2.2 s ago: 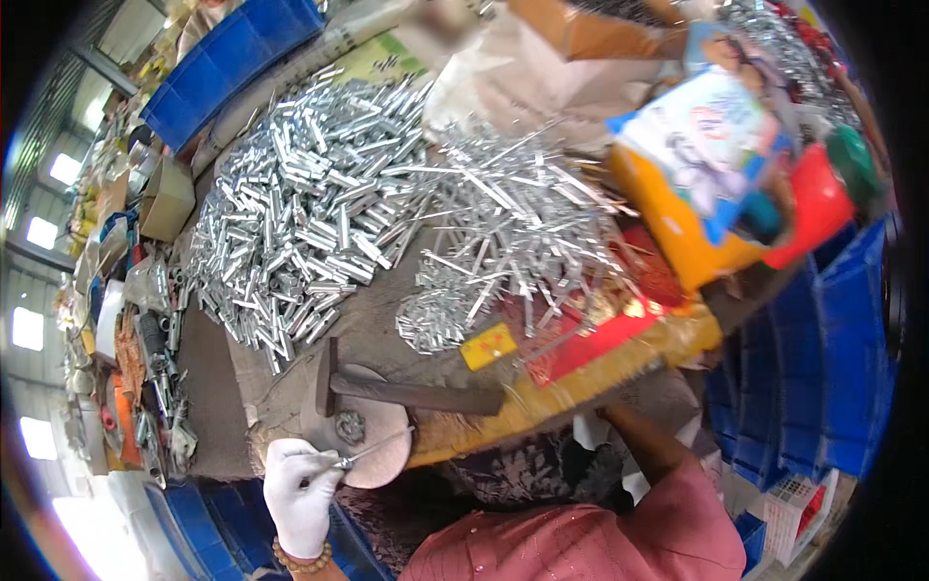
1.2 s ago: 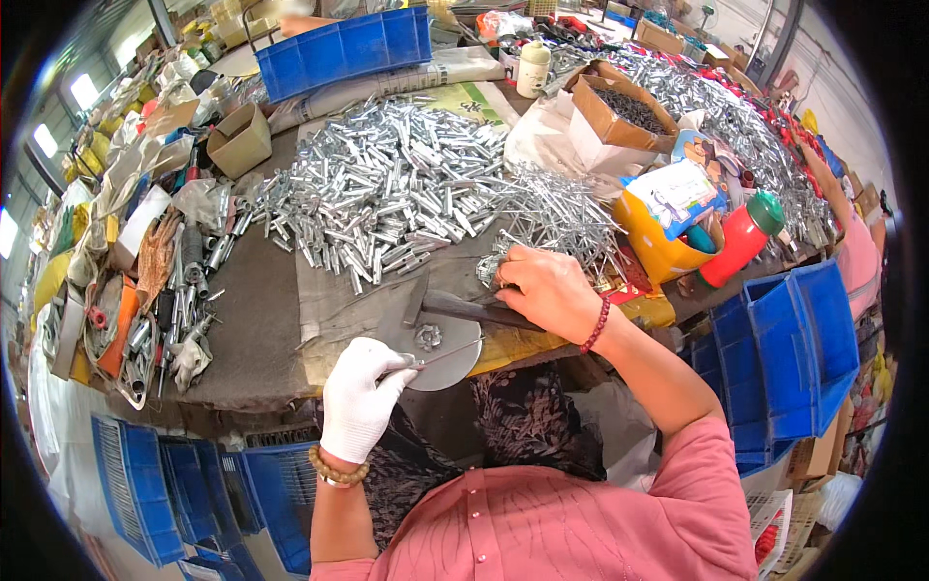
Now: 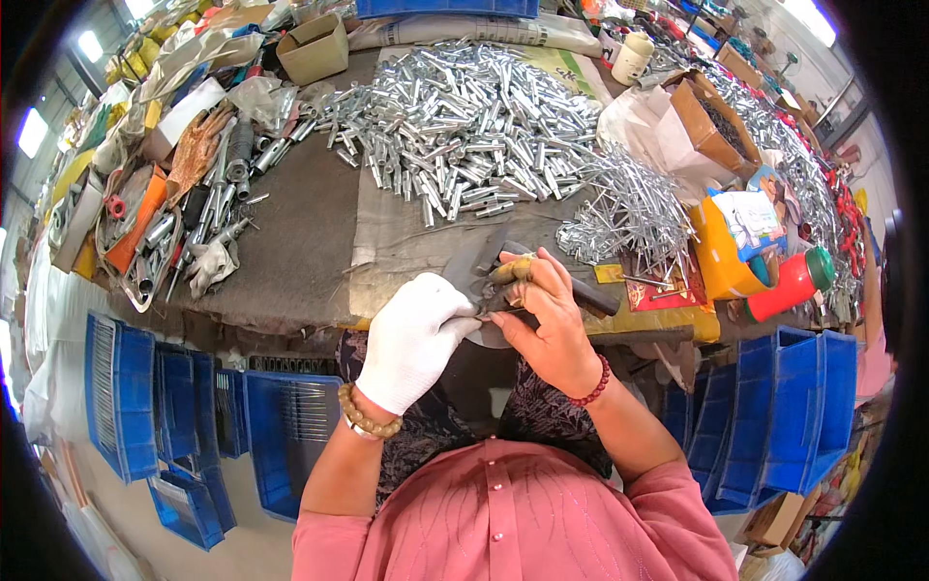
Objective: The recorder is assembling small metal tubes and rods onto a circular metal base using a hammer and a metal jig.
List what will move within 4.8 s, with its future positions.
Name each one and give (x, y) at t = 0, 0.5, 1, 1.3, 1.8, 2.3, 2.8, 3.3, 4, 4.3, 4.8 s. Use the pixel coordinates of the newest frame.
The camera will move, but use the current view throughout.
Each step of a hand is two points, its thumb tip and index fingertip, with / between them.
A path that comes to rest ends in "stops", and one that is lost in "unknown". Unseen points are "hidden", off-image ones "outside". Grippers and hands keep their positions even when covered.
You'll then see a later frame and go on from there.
hammer with dark handle: (544, 273) (544, 273) (530, 261) (548, 308) (528, 325) (536, 324) (588, 312) (569, 304) (531, 291) (532, 269) (532, 269)
silver tube with thin rod: (480, 317) (482, 317) (493, 317) (489, 318) (501, 315) (487, 319) (489, 317) (485, 322) (488, 324) (482, 326) (483, 346)
left hand: (470, 327)/(463, 316) (471, 328)/(463, 316) (465, 328)/(461, 314) (462, 333)/(456, 317) (463, 332)/(455, 317) (464, 330)/(460, 314) (463, 331)/(459, 319) (461, 338)/(454, 322) (463, 338)/(454, 323) (461, 343)/(453, 323) (461, 349)/(436, 304)
right hand: (497, 320)/(508, 303) (499, 317)/(504, 300) (555, 288)/(552, 266) (559, 334)/(559, 321) (549, 353)/(537, 338) (551, 356)/(547, 343) (594, 337)/(597, 309) (585, 344)/(569, 310) (554, 328)/(542, 309) (533, 345)/(538, 328) (501, 397)/(507, 396)

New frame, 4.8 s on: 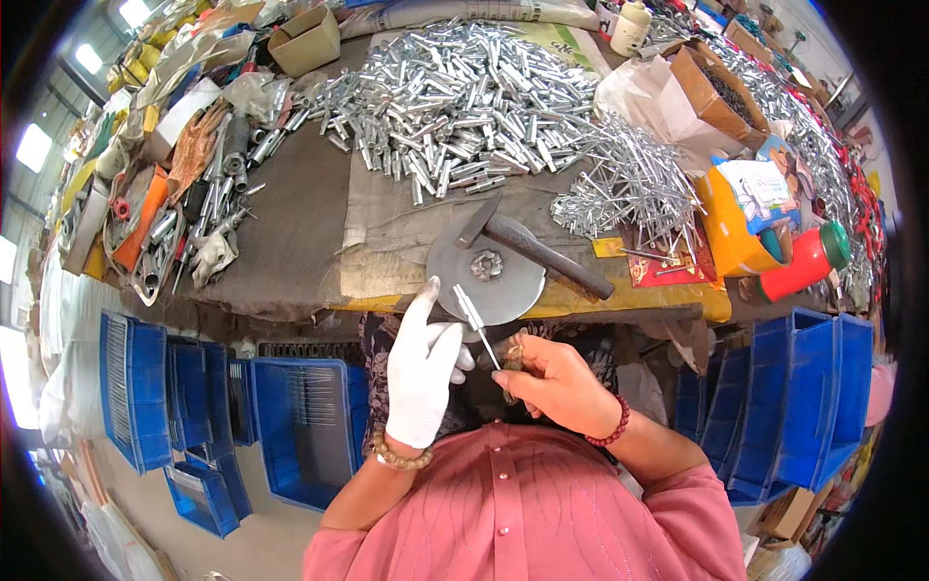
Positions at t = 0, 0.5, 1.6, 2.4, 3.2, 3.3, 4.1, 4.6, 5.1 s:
silver tube with thin rod: (478, 325) (391, 351) hidden hidden hidden hidden hidden hidden hidden
small silver tube: hidden hidden hidden (359, 165) (449, 291) (447, 292) (455, 295) stops
thin metal rod: hidden hidden hidden (635, 266) (527, 289) (491, 298) (484, 293) (504, 294) (505, 294)
left hand: (454, 328)/(430, 284) (389, 352)/(356, 319) (269, 404)/(268, 405) (395, 217)/(382, 181) (445, 296)/(439, 281) (440, 303)/(437, 286) (449, 308)/(448, 293) stops
right hand: (497, 378)/(504, 377) (520, 348)/(513, 325) (530, 310)/(525, 302) (631, 274)/(641, 268) (573, 296)/(572, 295) (530, 307)/(531, 310) (521, 306)/(522, 303) (593, 236)/(600, 236) (576, 236)/(581, 226)

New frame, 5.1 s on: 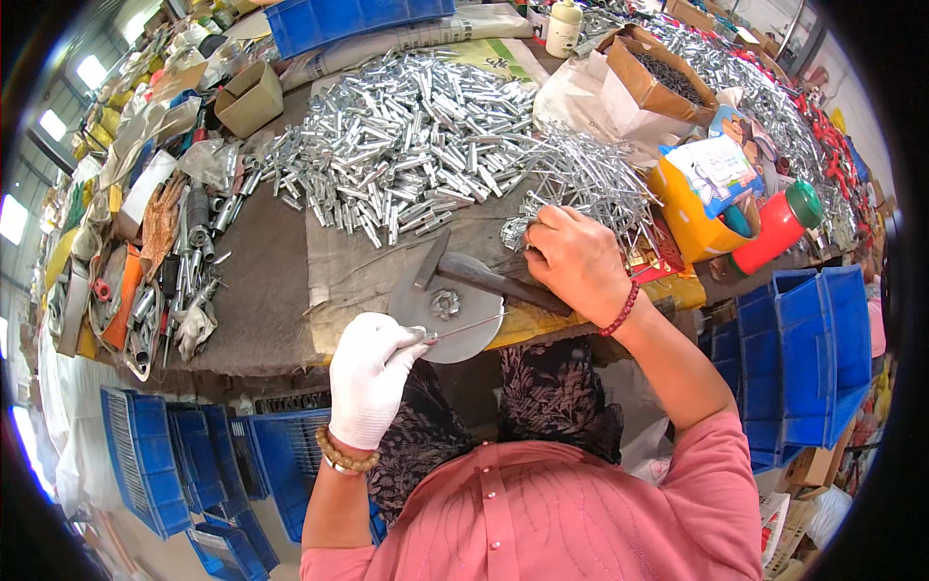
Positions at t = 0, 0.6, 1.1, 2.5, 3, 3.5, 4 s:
hammer with dark handle: (486, 280) (486, 280) (486, 280) (484, 282) (479, 306) (474, 283) (474, 283)
thin metal rod: (470, 325) (472, 324) (470, 326) (474, 322) (461, 324) (465, 356) (450, 392)
left hand: (419, 350)/(416, 339) (422, 349)/(418, 339) (420, 349)/(419, 338) (422, 345)/(418, 336) (423, 347)/(417, 336) (425, 353)/(424, 334) (424, 374)/(392, 333)
right hand: (533, 254)/(537, 244) (526, 245)/(530, 235) (525, 244)/(541, 235) (524, 310)/(515, 293) (514, 337)/(509, 328) (491, 371)/(503, 357) (462, 422)/(466, 402)

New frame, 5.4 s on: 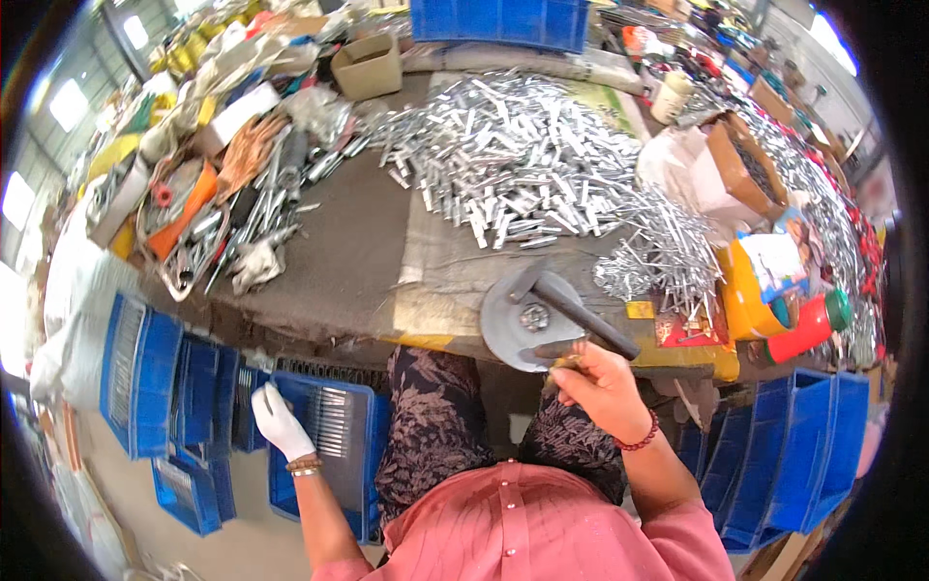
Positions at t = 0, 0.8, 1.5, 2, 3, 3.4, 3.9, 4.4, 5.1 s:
small silver tube: hidden (461, 225) (502, 337) (500, 338) (497, 343) (499, 341) (502, 341) stops
thin metal rod: hidden (679, 333) (570, 340) (532, 340) (542, 342) (543, 342) (541, 341) (522, 343) (519, 344)
left hand: (272, 388)/(275, 388) (463, 241)/(463, 221) (501, 347)/(500, 333) (496, 347)/(496, 334) (491, 354)/(491, 341) (495, 352)/(492, 342) stops
right hand: (552, 374)/(548, 366) (677, 346)/(684, 355) (576, 347)/(586, 349) (558, 343)/(562, 338) (616, 300)/(620, 298) (607, 298)/(611, 295) (564, 322)/(574, 307) (529, 344)/(536, 327) (530, 342)/(527, 326)

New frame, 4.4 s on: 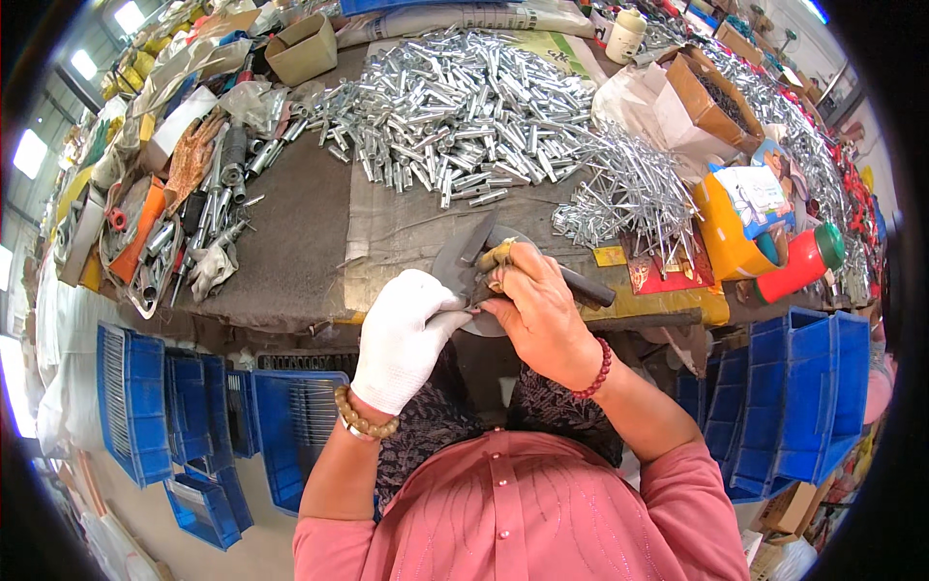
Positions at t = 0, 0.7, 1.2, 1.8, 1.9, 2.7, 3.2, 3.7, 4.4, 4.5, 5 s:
hammer with dark handle: (537, 267) (537, 267) (523, 255) (545, 300) (527, 306) (525, 262) stops
small silver tube: (467, 309) (466, 309) (465, 308) (463, 303) (458, 304) (464, 308) (467, 308) (438, 327) hidden hidden hidden
thin metal rod: (483, 308) (479, 309) (512, 305) (496, 304) (500, 305) (510, 303) (497, 352) (468, 376) hidden hidden hidden
left hand: (461, 318)/(451, 313) (459, 319)/(452, 315) (459, 319)/(453, 307) (459, 319)/(453, 307) (459, 320)/(452, 308) (461, 321)/(456, 308) (446, 333)/(423, 292) (444, 351)/(413, 307) (324, 443)/(316, 441) (323, 441)/(314, 441) (249, 399)/(249, 399)
right hand: (491, 307)/(495, 289) (490, 306)/(485, 289) (553, 277)/(546, 257) (558, 333)/(555, 324) (555, 331)/(550, 320) (555, 286)/(548, 269) (509, 380)/(518, 357) (473, 406)/(476, 383) (547, 309)/(535, 287) (547, 302)/(537, 282) (511, 342)/(501, 325)

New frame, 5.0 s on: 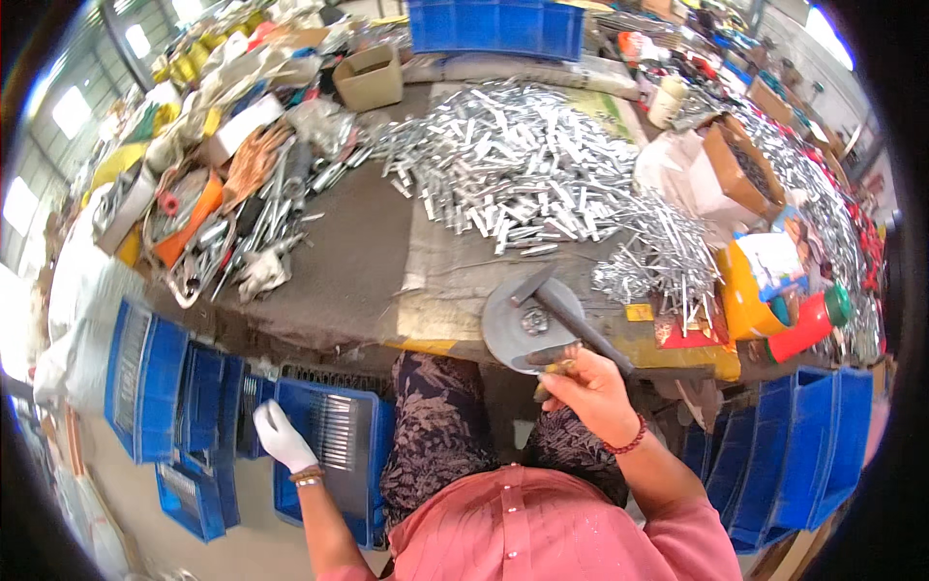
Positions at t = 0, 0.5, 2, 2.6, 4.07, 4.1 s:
left hand: (271, 403)/(270, 403) (501, 244)/(483, 200) (499, 352)/(496, 339) stops
right hand: (543, 380)/(535, 364) (566, 397)/(570, 387) (563, 354)/(563, 357) (565, 348)/(564, 350) (643, 306)/(647, 303) (644, 305)/(647, 302)

